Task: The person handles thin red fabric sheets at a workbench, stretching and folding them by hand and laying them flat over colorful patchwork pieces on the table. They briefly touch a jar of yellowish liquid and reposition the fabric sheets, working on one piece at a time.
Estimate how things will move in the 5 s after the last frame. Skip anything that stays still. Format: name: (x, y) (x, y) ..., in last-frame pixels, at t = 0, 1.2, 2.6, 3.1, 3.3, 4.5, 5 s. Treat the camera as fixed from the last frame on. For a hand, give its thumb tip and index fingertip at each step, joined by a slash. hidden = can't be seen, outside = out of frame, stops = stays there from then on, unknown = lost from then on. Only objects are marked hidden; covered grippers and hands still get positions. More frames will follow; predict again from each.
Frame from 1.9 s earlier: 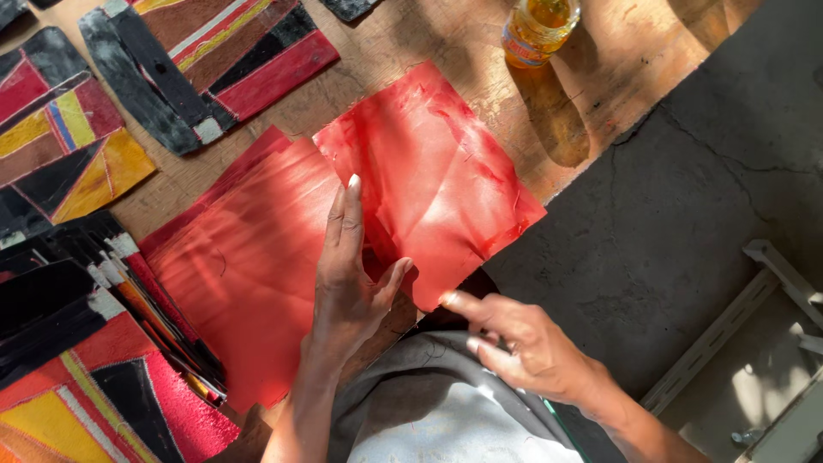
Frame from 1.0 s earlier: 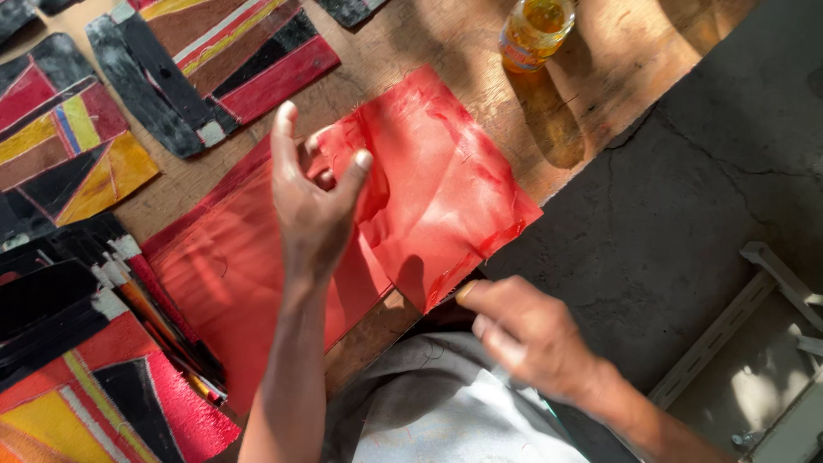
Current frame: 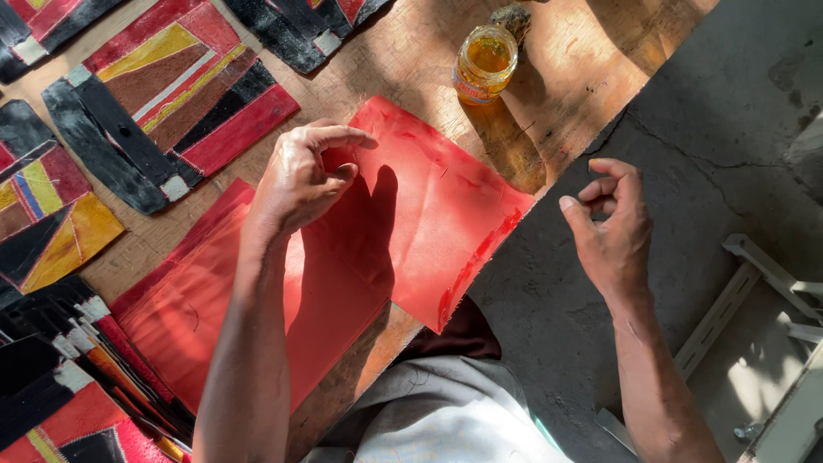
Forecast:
left hand: (345, 174)/(371, 142) (358, 175)/(381, 121) (359, 170)/(386, 124) (357, 171)/(381, 126) (353, 171)/(380, 125) (353, 170)/(374, 122) (346, 173)/(377, 129)
right hand: (566, 202)/(591, 166) (520, 122)/(500, 45) (502, 307)/(469, 250) (476, 329)/(443, 264) (470, 348)/(420, 301) (499, 285)/(471, 223) (488, 303)/(429, 261)

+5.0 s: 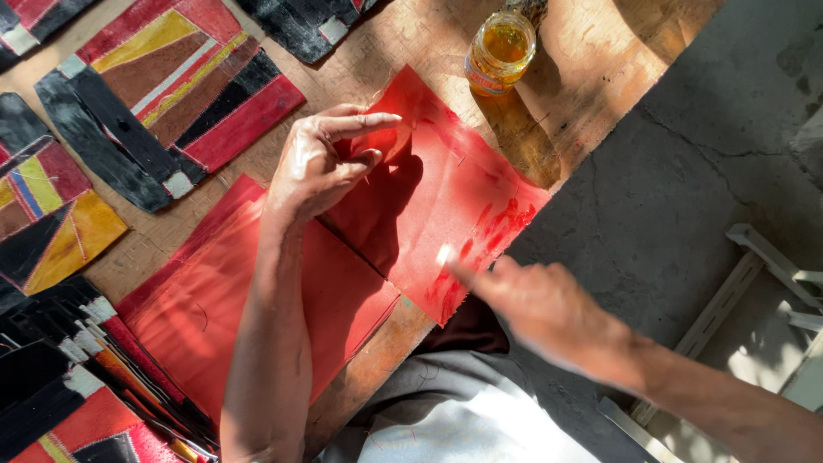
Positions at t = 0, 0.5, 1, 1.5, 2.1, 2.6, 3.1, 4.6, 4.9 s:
right hand: (508, 295)/(448, 254) (534, 208)/(540, 167) (542, 179)/(534, 172) (538, 176)/(508, 152) (599, 123)/(617, 84) (605, 170)/(622, 123) (561, 173)/(560, 126) (570, 241)/(528, 218) (577, 230)/(581, 187)

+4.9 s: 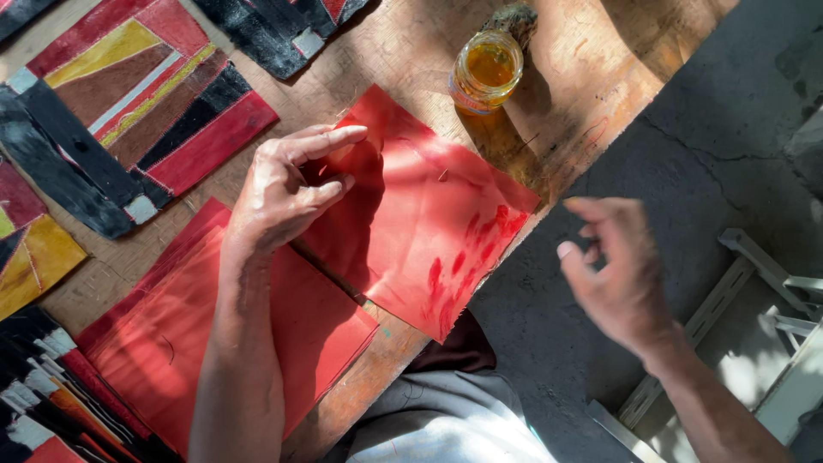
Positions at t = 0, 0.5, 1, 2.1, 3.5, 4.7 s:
thin red fabric sheet: (411, 216) (417, 208) (397, 207) (390, 218) (400, 219) (401, 250)
left hand: (342, 189)/(358, 132) (341, 189)/(357, 129) (350, 221)/(348, 133) (348, 232)/(344, 150) (384, 311)/(318, 258) (370, 346)/(331, 303)
right hand: (566, 249)/(570, 204) (557, 233)/(508, 207) (559, 163)/(559, 89) (528, 164)/(508, 77) (539, 301)/(555, 232) (470, 362)/(462, 288)

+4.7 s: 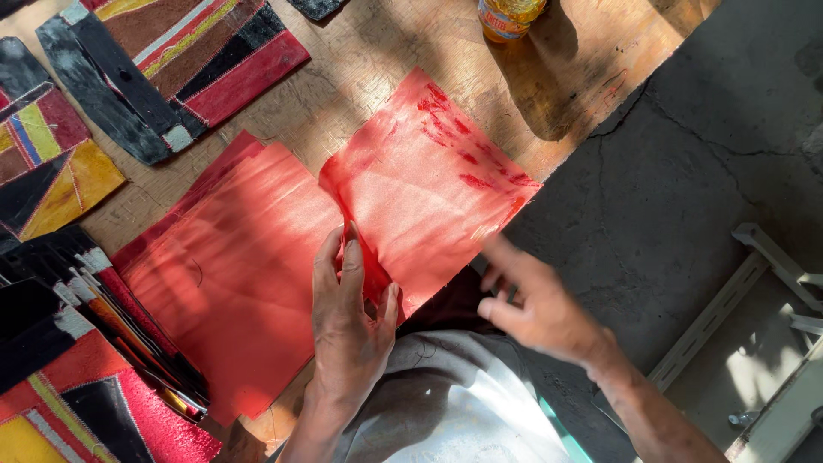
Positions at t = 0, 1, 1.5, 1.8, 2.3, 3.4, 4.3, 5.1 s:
thin red fabric sheet: (426, 188) (410, 194) (417, 196) (419, 191) (415, 194) (406, 191) (408, 194) (413, 192)
left hand: (391, 283)/(358, 232) (391, 290)/(317, 227) (335, 184)/(275, 135) (359, 143)/(334, 143) (367, 154)/(343, 121) (361, 161)/(380, 128) (368, 160)/(378, 122) (372, 161)/(379, 121)
right hand: (485, 309)/(480, 237) (449, 357)/(410, 313) (505, 314)/(471, 262) (496, 329)/(442, 282) (557, 236)/(571, 171) (572, 47)/outside (499, 288)/(477, 227) (465, 319)/(437, 261)

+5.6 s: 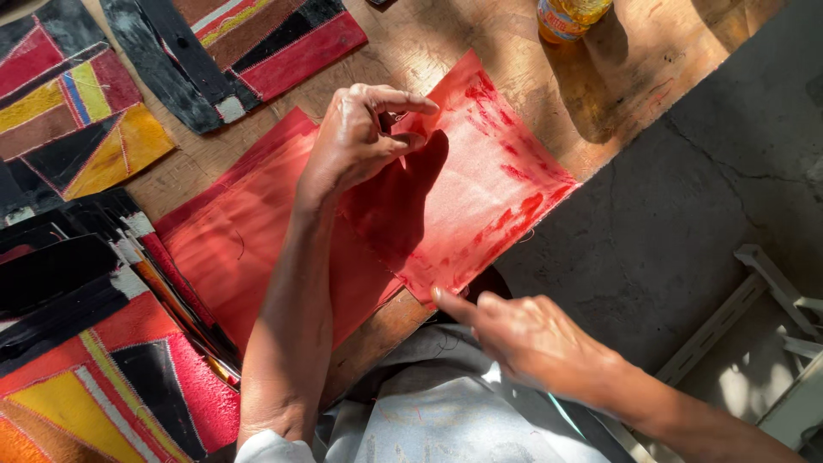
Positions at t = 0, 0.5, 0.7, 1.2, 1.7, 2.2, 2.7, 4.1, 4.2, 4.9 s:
left hand: (422, 144)/(431, 107) (420, 146)/(431, 111) (411, 151)/(426, 112) (410, 149)/(426, 114) (409, 151)/(429, 111) (411, 151)/(427, 112) (406, 153)/(426, 112) (410, 149)/(429, 109) (405, 152)/(427, 112) (423, 161)/(453, 54)
right hand: (488, 324)/(446, 282) (556, 295)/(506, 236) (548, 300)/(486, 252) (591, 253)/(527, 204) (589, 61)/(613, 3) (596, 133)/(621, 76) (518, 307)/(482, 249) (550, 266)/(527, 211) (606, 238)/(569, 186) (506, 90)/outside

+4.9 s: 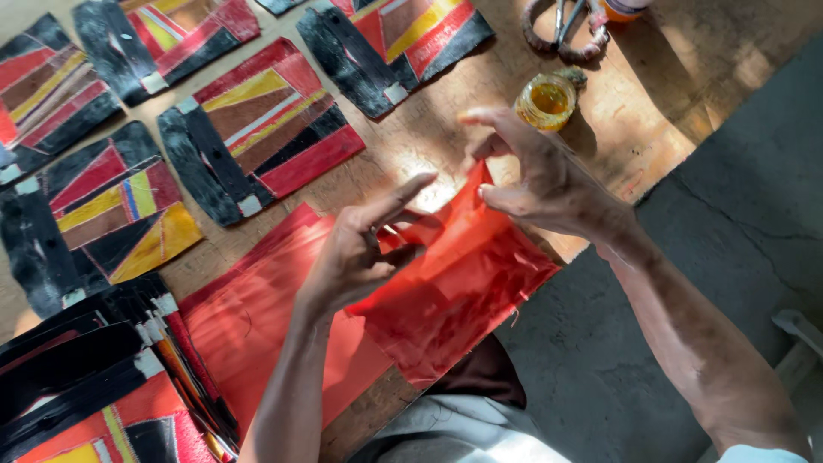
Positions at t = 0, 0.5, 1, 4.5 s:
thin red fabric sheet: (450, 277) (454, 302) (396, 131) outside
left hand: (413, 253)/(433, 170) (366, 332)/(376, 266) (255, 170)/(253, 162) outside
right hand: (487, 189)/(461, 122) (561, 232)/(541, 179) (533, 5)/outside unknown

